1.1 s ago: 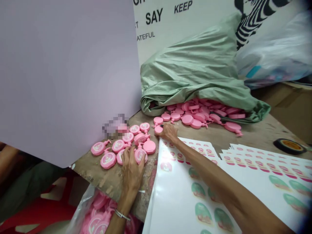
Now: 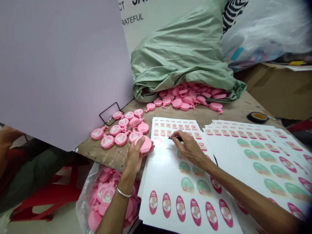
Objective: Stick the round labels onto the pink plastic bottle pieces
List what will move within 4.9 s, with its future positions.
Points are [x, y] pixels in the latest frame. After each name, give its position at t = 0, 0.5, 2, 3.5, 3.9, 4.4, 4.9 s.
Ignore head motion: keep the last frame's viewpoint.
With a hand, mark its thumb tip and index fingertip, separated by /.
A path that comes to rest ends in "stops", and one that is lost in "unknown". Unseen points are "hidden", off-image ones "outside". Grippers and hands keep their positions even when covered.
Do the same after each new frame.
pink plastic bottle piece: [145, 145] [151, 143] [151, 144] [163, 152] stops
black tweezers: [176, 138] [167, 138] [165, 132] [182, 146] stops
round pink label: [157, 141] hidden [155, 135] [163, 151] stops
left hand: [146, 138]/[147, 138] [153, 136]/[153, 134] [154, 137]/[155, 136] [153, 139]/[165, 140] stops
right hand: [174, 137]/[173, 138] [166, 137]/[166, 139] [159, 134]/[165, 136] [170, 148]/[168, 144] stops

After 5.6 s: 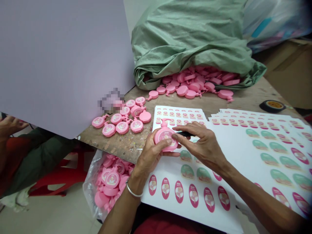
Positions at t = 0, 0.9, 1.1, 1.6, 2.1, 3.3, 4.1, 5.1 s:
pink plastic bottle piece: [165, 138] [133, 129] [130, 126] stops
pink plastic bottle piece: [182, 91] [182, 91] [182, 90] [181, 102] [143, 140] [161, 149] [166, 151] [170, 149]
black tweezers: [184, 134] [196, 92] [196, 97] [194, 113] [198, 163] outside [188, 169] [204, 152]
white sticker sheet: [187, 162] [187, 162] [187, 162] [187, 162] [185, 157] [282, 165] [280, 163] [280, 163]
round pink label: [165, 137] [132, 129] [132, 128] [131, 127] stops
round pink label: hidden hidden hidden hidden hidden [172, 167] [172, 167] [181, 152]
left hand: [175, 139]/[172, 130] [137, 123]/[135, 127] [131, 120]/[129, 123] [145, 118]/[143, 116] [148, 134]/[146, 131] [171, 144]/[167, 141] [171, 146]/[170, 143] [164, 134]/[173, 137]
right hand: [173, 135]/[172, 130] [188, 94]/[192, 92] [182, 87]/[187, 88] [185, 101]/[190, 111] [191, 167]/[194, 144] outside [185, 166]/[183, 168] [193, 151]/[190, 147]

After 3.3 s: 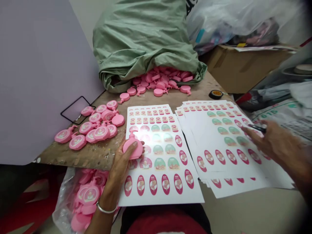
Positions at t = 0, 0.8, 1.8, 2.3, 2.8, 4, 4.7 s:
pink plastic bottle piece: [133, 149] [137, 150] [139, 147] [142, 149] stops
black tweezers: [257, 128] [159, 161] [164, 142] [158, 144] stops
white sticker sheet: [222, 138] [208, 136] stops
round pink label: [146, 163] [146, 163] [148, 147] [142, 149] stops
left hand: [139, 142]/[138, 140] [140, 143]/[141, 141] [130, 134]/[142, 134] [131, 137]/[144, 135] [131, 137]/[144, 135] [134, 136]/[143, 134] [133, 136]/[142, 132]
right hand: [243, 127]/[248, 128] [156, 159]/[156, 161] [155, 144]/[154, 141] [150, 145]/[147, 142] stops

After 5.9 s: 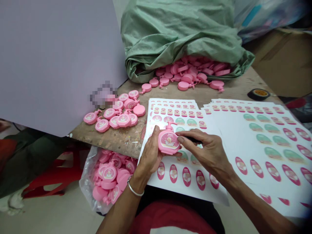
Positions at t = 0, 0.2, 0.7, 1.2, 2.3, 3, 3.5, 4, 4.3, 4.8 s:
pink plastic bottle piece: [169, 142] [170, 142] [169, 141] [169, 141] [168, 141] [162, 145] [135, 134] [132, 134] [131, 137] [131, 137]
black tweezers: [193, 139] [194, 139] [191, 139] [190, 138] [192, 137] [187, 119] [175, 109] [177, 113] [178, 117] [178, 117]
round pink label: [170, 140] [171, 140] [169, 140] [169, 140] [168, 141] [162, 144] [135, 133] [132, 133] [131, 136] [131, 136]
left hand: [158, 126]/[167, 125] [159, 126]/[169, 125] [158, 126]/[168, 126] [158, 126]/[167, 126] [178, 145]/[175, 130] [166, 142]/[165, 136] [137, 128]/[135, 128] [118, 132]/[118, 130] [79, 124]/[84, 122] [85, 114]/[93, 116]
right hand: [178, 138]/[176, 135] [178, 137]/[176, 135] [177, 139]/[176, 135] [177, 138]/[176, 135] [178, 137]/[177, 134] [171, 126]/[178, 112] [176, 107]/[175, 111] [167, 113]/[167, 104] [137, 130]/[139, 103] [137, 138]/[133, 109]

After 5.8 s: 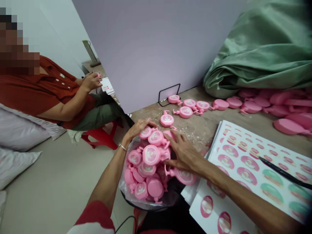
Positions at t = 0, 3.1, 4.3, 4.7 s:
clear bag of pink bottle pieces: [146, 177] [136, 176] [143, 177] [141, 181]
left hand: [151, 118]/[157, 127] [119, 130]/[118, 128] [150, 143]/[150, 142] [146, 135]/[152, 139]

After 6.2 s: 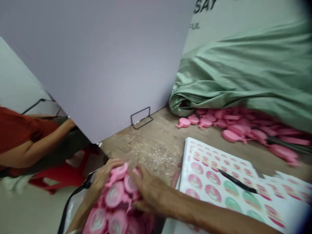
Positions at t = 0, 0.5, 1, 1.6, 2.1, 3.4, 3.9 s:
pink plastic bottle piece: [184, 122] [184, 122] [200, 144] [218, 189] [224, 188] stops
black tweezers: [237, 183] [237, 183] [237, 183] [237, 183] [237, 183] [237, 183] [233, 167]
bunch of plain pink bottle pieces: [229, 125] [229, 125] [229, 125] [229, 125] [229, 125] [230, 135] [254, 145]
right hand: [136, 206]/[131, 170] [177, 122]/[178, 118] [208, 140]/[195, 145] [230, 191]/[226, 183] [248, 176]/[246, 170] [244, 119]/[235, 120] [246, 172]/[238, 167]

